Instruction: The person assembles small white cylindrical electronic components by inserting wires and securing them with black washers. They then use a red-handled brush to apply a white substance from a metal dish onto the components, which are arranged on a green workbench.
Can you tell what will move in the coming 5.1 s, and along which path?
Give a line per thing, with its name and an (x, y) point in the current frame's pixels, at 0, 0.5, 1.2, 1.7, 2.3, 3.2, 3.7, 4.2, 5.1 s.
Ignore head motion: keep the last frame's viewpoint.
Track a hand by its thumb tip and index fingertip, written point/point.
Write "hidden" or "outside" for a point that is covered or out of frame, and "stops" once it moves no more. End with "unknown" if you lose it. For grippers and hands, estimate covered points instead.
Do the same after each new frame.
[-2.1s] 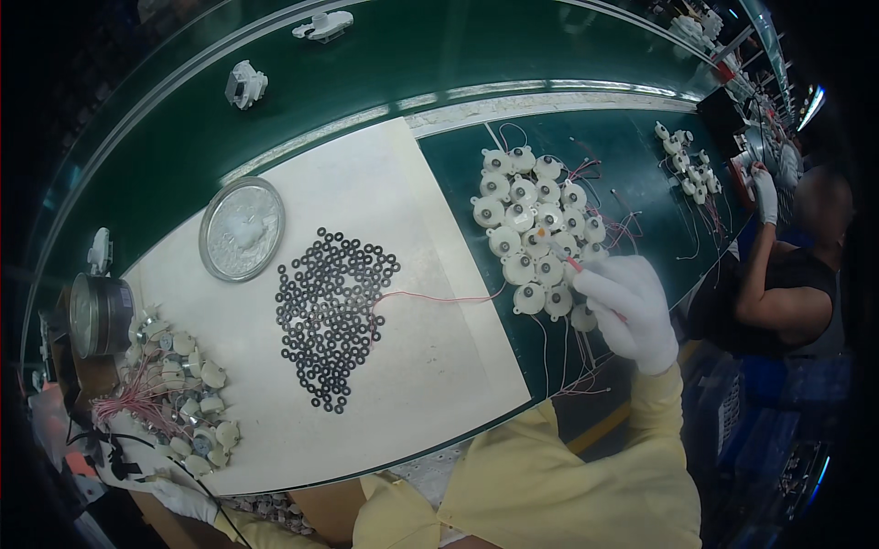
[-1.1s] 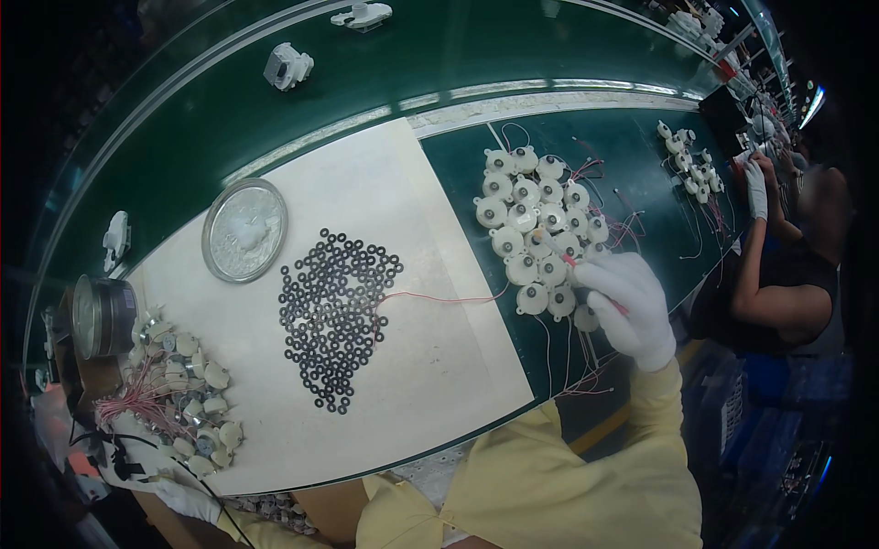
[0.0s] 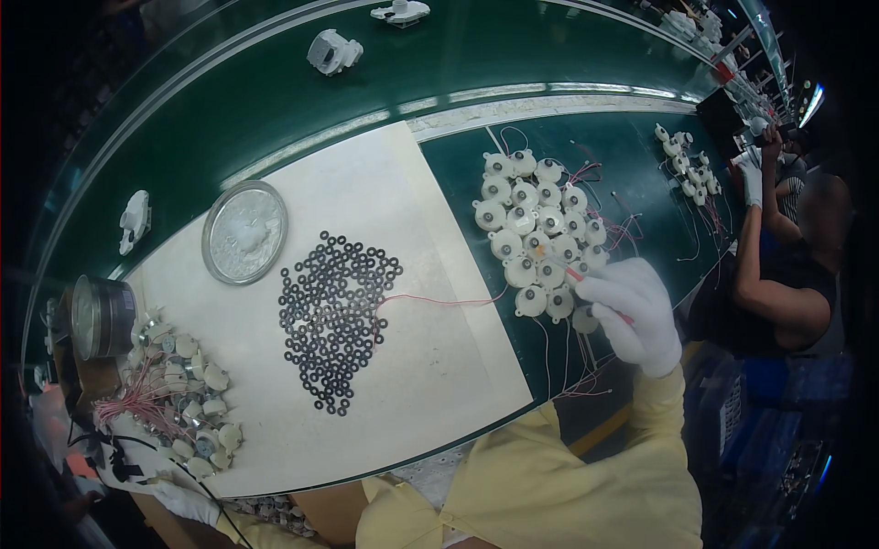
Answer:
red-handled brush: (570, 272) (594, 278) (597, 284) (600, 283) (617, 290) (624, 277) (621, 277) (625, 284) (607, 289)
right hand: (597, 309)/(585, 287) (615, 314)/(606, 291) (620, 322)/(612, 298) (620, 323)/(614, 300) (632, 328)/(627, 307) (642, 309)/(632, 292) (637, 311)/(631, 288) (640, 321)/(634, 299) (626, 323)/(617, 311)

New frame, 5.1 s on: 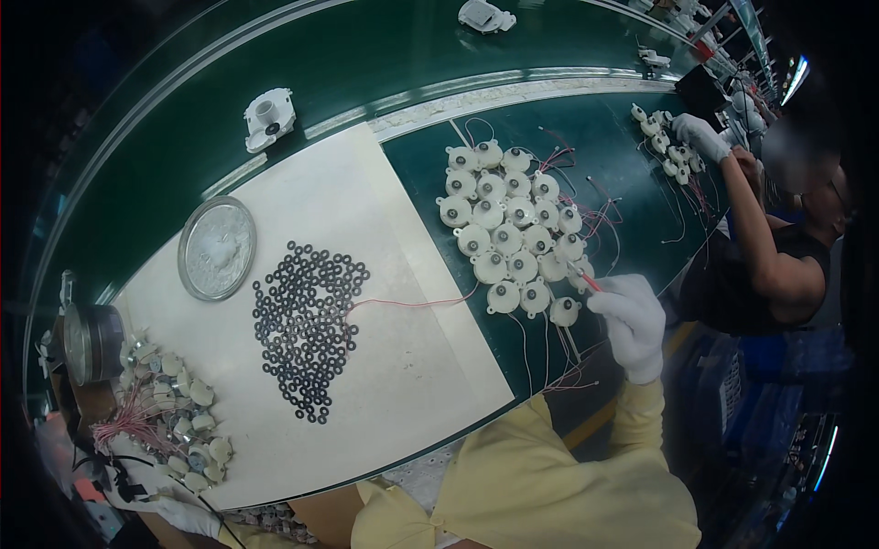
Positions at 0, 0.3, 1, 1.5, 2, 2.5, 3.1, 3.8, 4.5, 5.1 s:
red-handled brush: (586, 279) (589, 278) (603, 275) (596, 271) (596, 281) (603, 291) (603, 290) (600, 290) (555, 280) (560, 283)
right hand: (609, 312)/(598, 300) (609, 311)/(598, 299) (634, 310)/(617, 297) (638, 301)/(613, 289) (630, 317)/(610, 302) (636, 323)/(617, 310) (633, 323)/(615, 308) (634, 323)/(612, 309) (603, 311)/(573, 286) (604, 313)/(578, 290)

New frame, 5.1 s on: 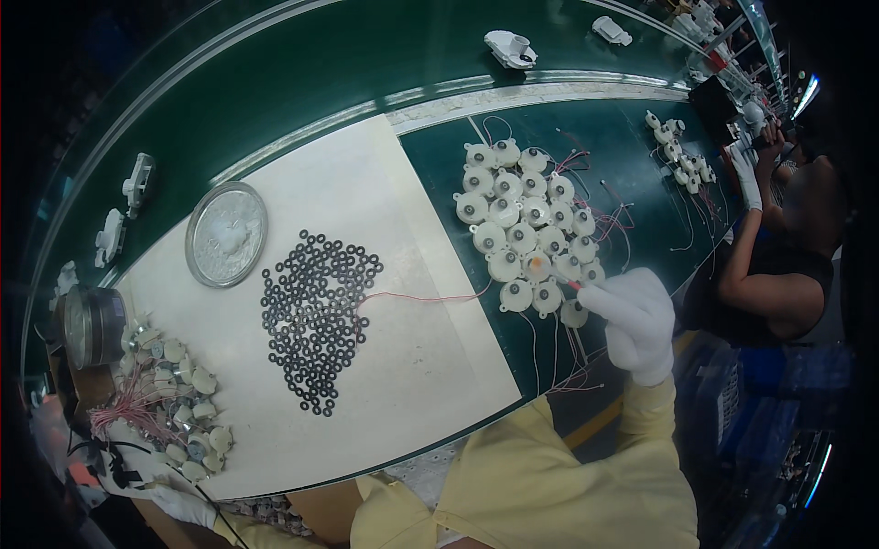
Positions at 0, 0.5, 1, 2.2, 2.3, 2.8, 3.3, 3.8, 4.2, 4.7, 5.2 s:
red-handled brush: (573, 284) (568, 284) (550, 277) (558, 305) (555, 307) (551, 303) (560, 294) (570, 303) (556, 310) (570, 311) (591, 315)
right hand: (614, 317)/(590, 292) (610, 316)/(585, 291) (594, 310)/(564, 288) (593, 337)/(574, 314) (593, 333)/(570, 316) (599, 335)/(567, 314) (606, 326)/(573, 306) (608, 330)/(585, 312) (599, 335)/(572, 322) (610, 339)/(585, 326) (625, 342)/(603, 327)

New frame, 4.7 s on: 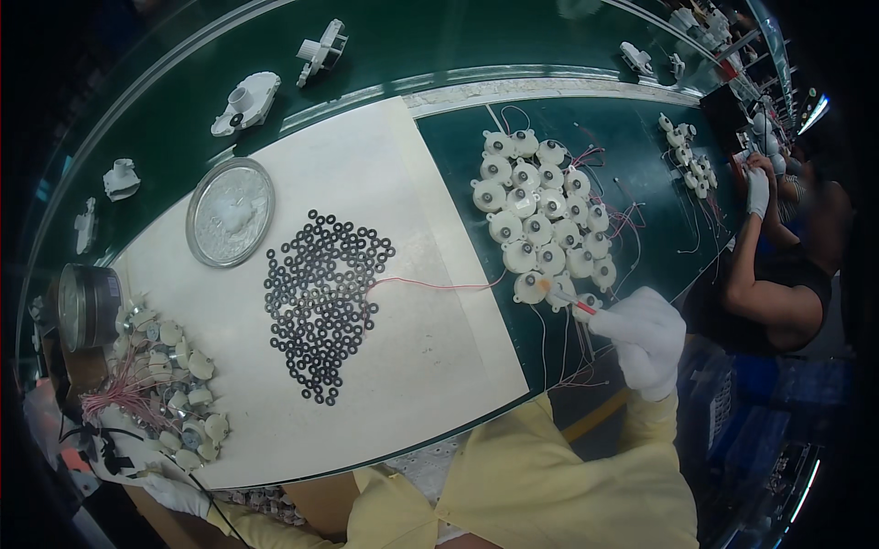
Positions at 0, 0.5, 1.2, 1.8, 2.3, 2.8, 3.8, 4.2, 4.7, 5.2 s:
red-handled brush: (582, 306) (602, 311) (594, 314) (632, 288) (623, 298) (634, 292) (631, 322) (606, 324) (618, 328) (614, 327)
left hand: (147, 470)/(143, 469) (146, 472)/(143, 471) (145, 472)/(142, 468) (143, 466)/(141, 461) (131, 445)/(129, 440) (126, 457)/(131, 453) (126, 442)/(121, 432) (138, 461)/(130, 448) (163, 489)/(153, 474) (272, 516)/(279, 508)
right hand: (620, 336)/(597, 322) (634, 339)/(614, 324) (630, 342)/(610, 325) (655, 320)/(645, 300) (643, 329)/(634, 308) (659, 321)/(649, 303) (645, 348)/(640, 333) (626, 352)/(616, 333) (637, 358)/(628, 336) (635, 353)/(625, 336)

